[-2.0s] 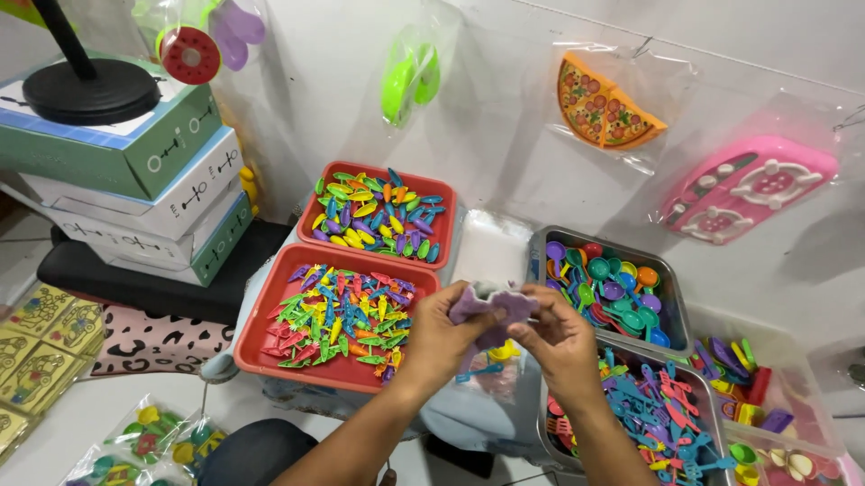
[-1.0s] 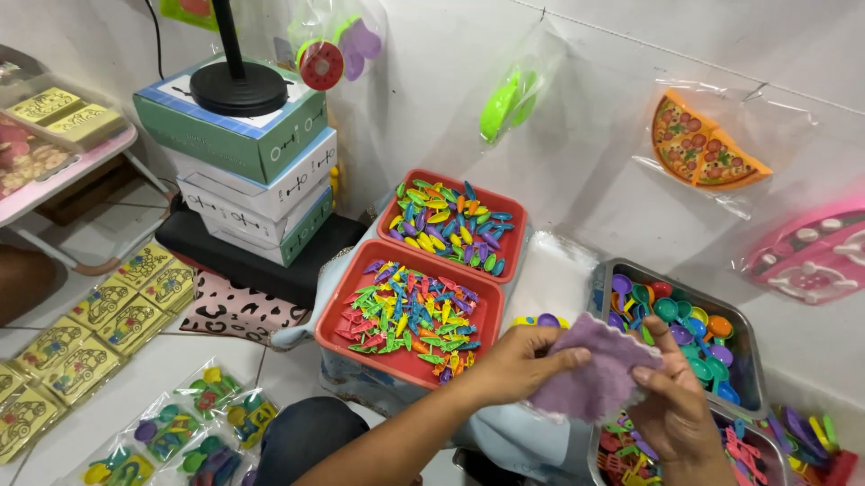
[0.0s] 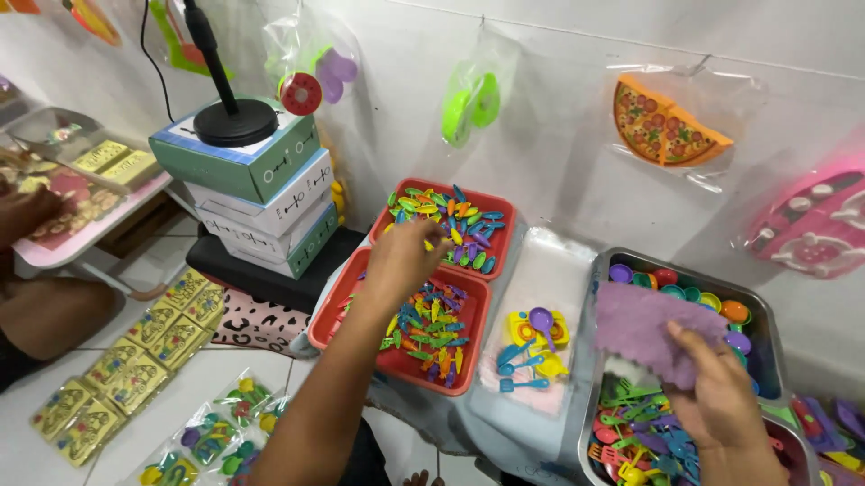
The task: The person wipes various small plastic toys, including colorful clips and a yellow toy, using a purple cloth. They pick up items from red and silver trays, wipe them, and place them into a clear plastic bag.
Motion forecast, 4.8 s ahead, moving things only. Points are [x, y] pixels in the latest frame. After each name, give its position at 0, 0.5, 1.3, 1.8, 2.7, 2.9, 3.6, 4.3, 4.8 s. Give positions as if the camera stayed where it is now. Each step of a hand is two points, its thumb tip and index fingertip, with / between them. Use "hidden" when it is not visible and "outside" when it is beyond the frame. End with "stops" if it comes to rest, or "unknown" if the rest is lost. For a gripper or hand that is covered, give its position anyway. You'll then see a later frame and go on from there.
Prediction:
purple cloth: [653, 328] [668, 330] [633, 337] [582, 353] [566, 362] [568, 357] [565, 367] [566, 364] [566, 359]
small purple toy vegetable: hidden hidden [537, 280] [562, 350] [543, 347] [540, 349] [556, 337] [548, 368] [552, 373]
left hand: [446, 246]/[439, 239] [473, 230]/[468, 226] [522, 279]/[522, 268] [564, 367]/[560, 346] [550, 362]/[547, 353] [549, 366]/[549, 347] [545, 344]/[554, 331] [546, 355]/[550, 333] [550, 361]/[552, 346]
right hand: [679, 333]/[672, 319] [694, 331]/[684, 323] [638, 342]/[642, 321] [563, 368]/[573, 348] [555, 370]/[562, 359] [560, 371]/[562, 364] [558, 370]/[564, 339] [551, 382]/[544, 344] [554, 382]/[555, 355]

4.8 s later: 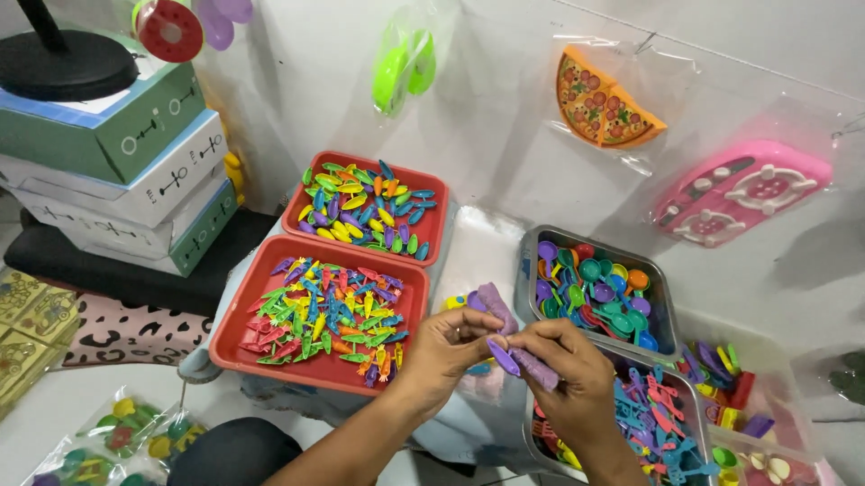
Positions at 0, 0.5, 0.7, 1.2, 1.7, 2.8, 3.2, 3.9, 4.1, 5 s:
purple cloth: [518, 343] [538, 369] [550, 342] [611, 307] [622, 307] [609, 306] [599, 321] [547, 349] [536, 346] [511, 351]
small purple toy vegetable: [503, 358] [529, 355] [495, 319] [491, 276] [492, 283] stops
small red toy: hidden hidden hidden hidden hidden hidden [451, 284] [525, 336] [520, 339] [489, 332]
left hand: [500, 346]/[500, 329] [512, 365]/[519, 355] [490, 329]/[492, 319] [486, 286]/[487, 279] [429, 253]/[432, 240] [354, 272]/[344, 260] [444, 275]/[443, 272] [522, 346]/[521, 324] [511, 344]/[511, 323] [502, 344]/[508, 319]
right hand: [506, 367]/[507, 340] [521, 383]/[540, 367] [565, 332]/[567, 311] [641, 300]/[631, 284] [642, 303]/[642, 287] [625, 299]/[628, 284] [610, 305]/[616, 292] [520, 349]/[536, 303] [531, 353]/[539, 303] [518, 357]/[514, 330]

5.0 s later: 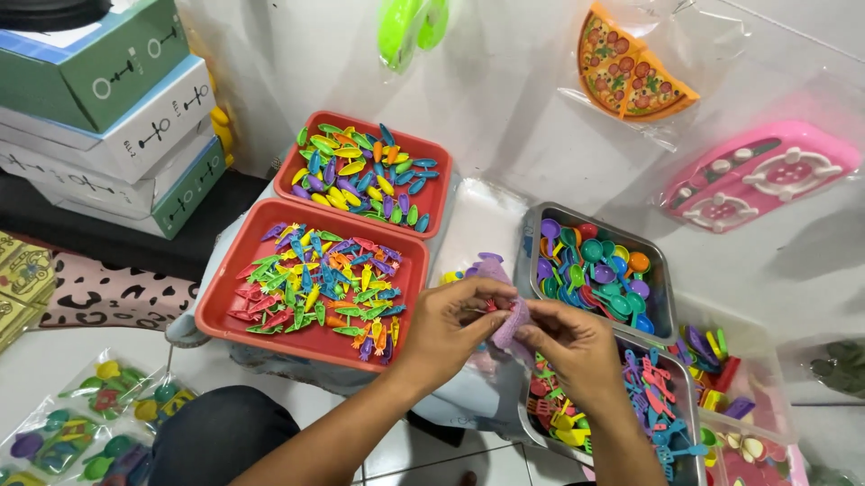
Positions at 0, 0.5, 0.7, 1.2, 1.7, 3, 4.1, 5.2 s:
purple cloth: [512, 329] [524, 342] [522, 341] [528, 347] [529, 352] [524, 322] [516, 324] [546, 293]
small red toy: [492, 309] hidden hidden hidden hidden [532, 298] [535, 312] hidden
left hand: [506, 322]/[514, 296] [506, 321]/[512, 310] [505, 321]/[509, 312] [507, 318]/[517, 312] [509, 331]/[527, 310] [509, 315]/[509, 300] [514, 311]/[514, 310] [594, 317]/[561, 237]
right hand: [520, 335]/[516, 308] [516, 338]/[517, 323] [519, 336]/[517, 323] [528, 330]/[523, 322] [529, 324]/[522, 321] [533, 320]/[528, 303] [528, 325]/[519, 306] [613, 304]/[601, 283]

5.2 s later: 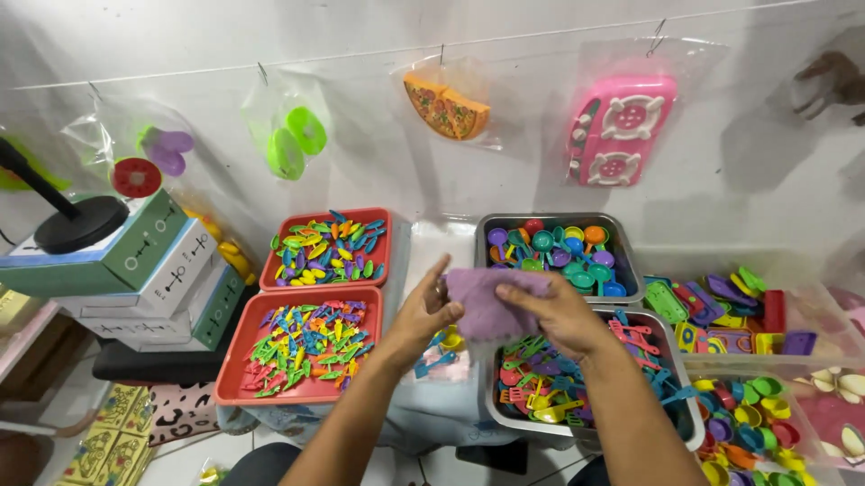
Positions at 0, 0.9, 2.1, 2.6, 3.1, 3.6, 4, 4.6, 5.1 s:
purple cloth: [495, 302] [504, 212] [483, 234] stops
small red toy: hidden [433, 303] [430, 269] stops
yellow toy stove: [436, 313] [436, 313] [426, 287] [439, 293] stops
clear plastic bag: hidden hidden hidden [435, 346] [438, 346] [439, 341] [428, 336] [407, 349] [432, 344]
blue toy utensils: [435, 359] [435, 359] [422, 297] [426, 290] stops
purple toy pan: [449, 307] [449, 307] [434, 266] hidden hidden hidden hidden hidden hidden
left hand: [470, 311]/[447, 258] [398, 344]/[408, 331] [401, 345]/[407, 340] [383, 318]/[390, 305] [424, 333]/[423, 321] [418, 327]/[420, 328] [391, 318]/[391, 310] [351, 344]/[346, 338] [357, 302]/[398, 290]
right hand: [506, 294]/[496, 280] [511, 210]/[548, 187] [434, 314]/[430, 291] [449, 346]/[447, 340] [440, 328]/[438, 332] [437, 329]/[440, 321] [445, 314]/[442, 302] [452, 289]/[421, 326] [439, 330]/[443, 322]

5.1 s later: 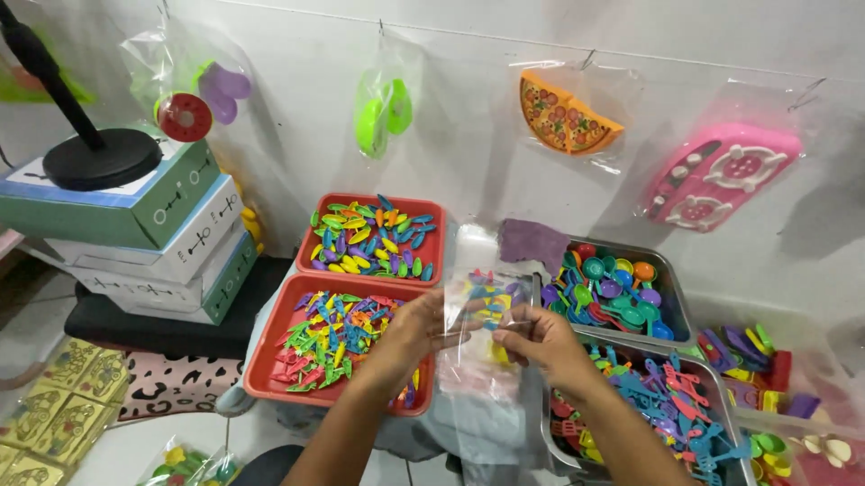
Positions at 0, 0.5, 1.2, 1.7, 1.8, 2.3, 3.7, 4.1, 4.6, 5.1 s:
yellow toy stove: [487, 300] [487, 300] [483, 296] [486, 294] [486, 305] [500, 332] [569, 289] [538, 298] [518, 306] [515, 317]
clear plastic bag: [484, 351] [473, 341] [459, 346] [473, 354] [473, 351] [481, 346] [515, 356] [514, 362] [503, 374] [502, 363]
left hand: [433, 295]/[464, 288] [430, 301]/[439, 294] [421, 301]/[431, 297] [427, 298]/[435, 294] [427, 297]/[434, 293] [450, 302]/[461, 306] [486, 335]/[491, 321] [495, 353]/[496, 328] [496, 352]/[495, 335] [493, 347]/[497, 337]
right hand: [497, 339]/[501, 330] [520, 310]/[524, 298] [503, 323]/[497, 269] [510, 303]/[502, 267] [511, 303]/[506, 272] [510, 310]/[526, 306] [586, 301]/[586, 277] [551, 307]/[554, 283] [537, 317]/[535, 291] [535, 322]/[535, 288]

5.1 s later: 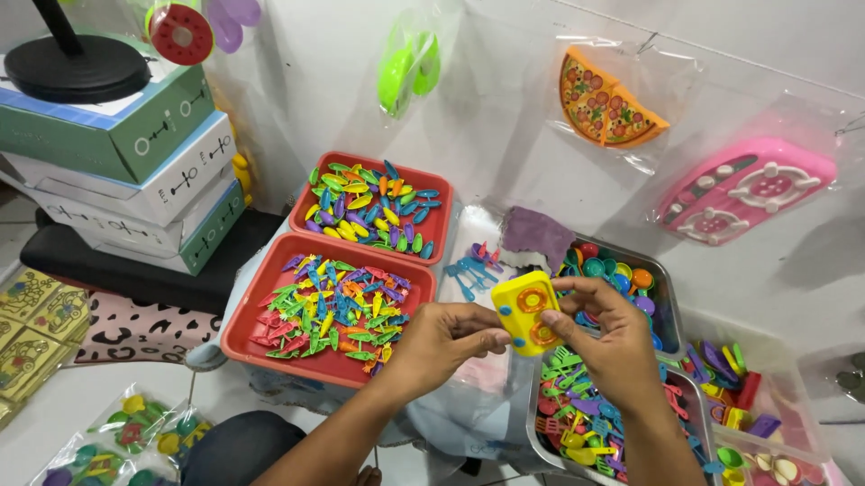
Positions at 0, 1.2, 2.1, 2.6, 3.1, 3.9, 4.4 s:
yellow toy stove: [528, 313] [522, 330] [516, 340] [526, 334] [525, 335] [559, 326] [544, 344]
clear plastic bag: [503, 358] [526, 327] [531, 324] [550, 321] [546, 314] [569, 305] [556, 326]
left hand: [501, 342]/[506, 331] [502, 332]/[512, 335] [502, 329]/[520, 311] [508, 368]/[519, 349] [508, 368]/[519, 352] [488, 405]/[522, 366] [512, 380]/[523, 360]
right hand: [548, 321]/[553, 286] [518, 356]/[524, 313] [527, 347]/[528, 334] [552, 341]/[591, 285] [554, 334]/[546, 278] [586, 313]/[586, 305] [565, 324]/[568, 315]

